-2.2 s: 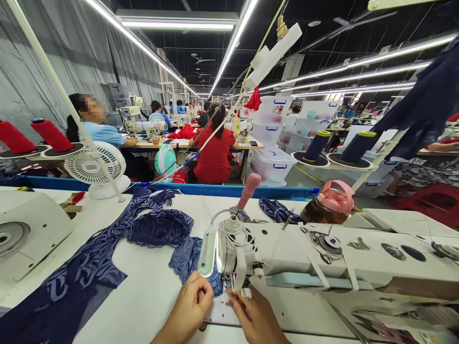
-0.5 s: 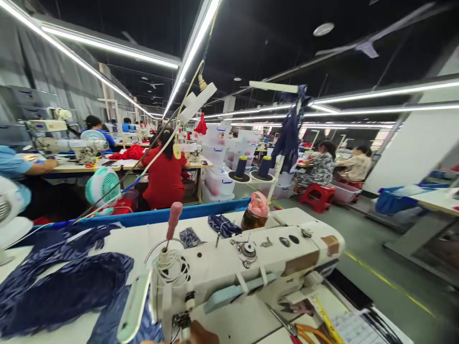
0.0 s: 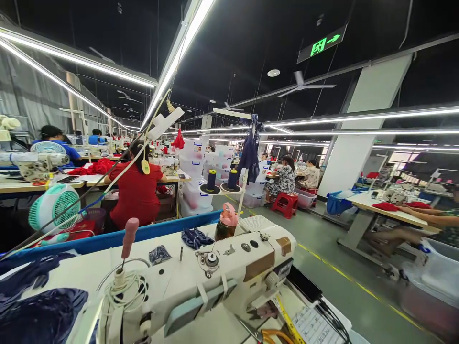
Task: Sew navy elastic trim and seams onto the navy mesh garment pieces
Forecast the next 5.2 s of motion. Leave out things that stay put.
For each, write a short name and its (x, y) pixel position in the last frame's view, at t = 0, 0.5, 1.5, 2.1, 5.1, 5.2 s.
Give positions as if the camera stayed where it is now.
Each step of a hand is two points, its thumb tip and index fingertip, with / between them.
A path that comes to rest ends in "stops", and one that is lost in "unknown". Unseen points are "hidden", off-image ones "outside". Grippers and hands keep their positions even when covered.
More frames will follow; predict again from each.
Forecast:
right hand: (147, 308)/(154, 302) outside outside outside outside outside

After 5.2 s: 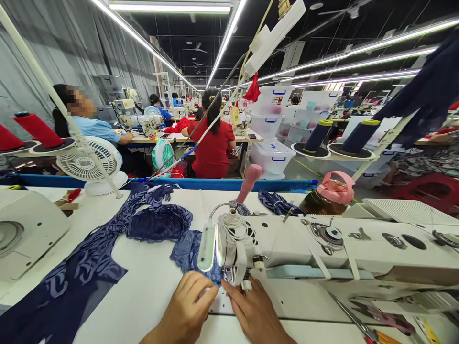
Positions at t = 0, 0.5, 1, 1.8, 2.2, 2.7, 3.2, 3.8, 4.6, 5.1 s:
navy patterned mesh cup piece: (194, 258) (192, 255) (192, 253) (192, 253) (192, 253) (192, 253) (190, 252) (190, 246) stops
left hand: (204, 296)/(218, 291) (206, 288)/(220, 282) (206, 287)/(221, 282) (202, 289)/(219, 280) (203, 289)/(220, 281) (204, 288)/(220, 282) (207, 285)/(220, 276) (202, 280)/(220, 269) (199, 280)/(217, 272) (198, 280)/(218, 272)
right hand: (240, 294)/(224, 281) (240, 291)/(226, 281) (242, 289)/(228, 283) (239, 291)/(224, 279) (241, 291)/(224, 279) (243, 291)/(225, 282) (245, 290)/(228, 282) (245, 291)/(231, 285) (250, 284)/(240, 280) (252, 275)/(244, 282)

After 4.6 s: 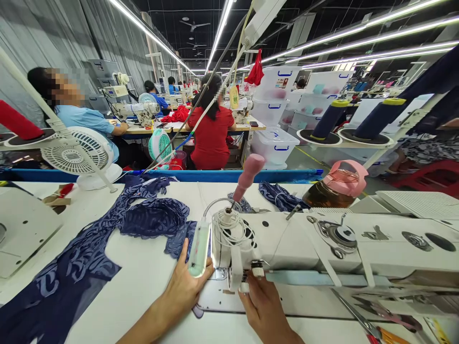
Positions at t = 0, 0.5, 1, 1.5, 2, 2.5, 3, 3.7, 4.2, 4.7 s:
navy patterned mesh cup piece: (184, 244) (184, 244) (184, 245) (184, 243) (184, 242) (184, 246) (178, 286) (182, 311) (188, 318) (188, 320)
left hand: (195, 277)/(213, 269) (194, 277)/(215, 269) (195, 278)/(217, 272) (195, 278)/(216, 271) (194, 273)/(214, 269) (206, 274)/(210, 268) (190, 306)/(190, 308) (195, 328)/(196, 317) (199, 326)/(202, 328) (200, 324)/(199, 327)
right hand: (249, 284)/(238, 279) (250, 275)/(242, 281) (252, 275)/(241, 277) (251, 283)/(238, 281) (253, 276)/(241, 273) (250, 281)/(238, 280) (236, 304)/(220, 295) (207, 343)/(206, 339) (208, 330)/(204, 322) (202, 341)/(205, 325)

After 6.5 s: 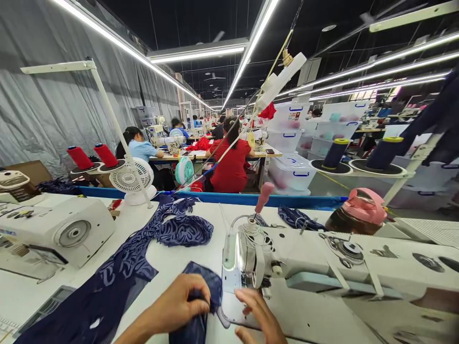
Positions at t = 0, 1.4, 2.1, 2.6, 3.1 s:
dark navy mesh cup piece: (194, 301) (222, 336) (222, 335) (220, 331) (219, 327)
left hand: (203, 301)/(206, 300) (236, 326)/(233, 329) (233, 328)/(231, 326) unknown
right hand: (239, 334)/(232, 296) (239, 327)/(236, 332) (243, 329)/(237, 338) unknown

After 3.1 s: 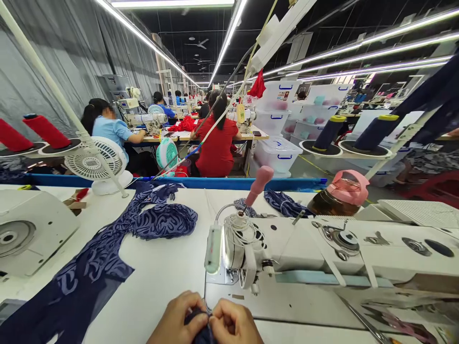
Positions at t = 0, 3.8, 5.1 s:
dark navy mesh cup piece: (201, 327) (210, 310) (213, 307)
left hand: (205, 317)/(202, 319) (215, 270)/(219, 266) (219, 268)/(218, 270)

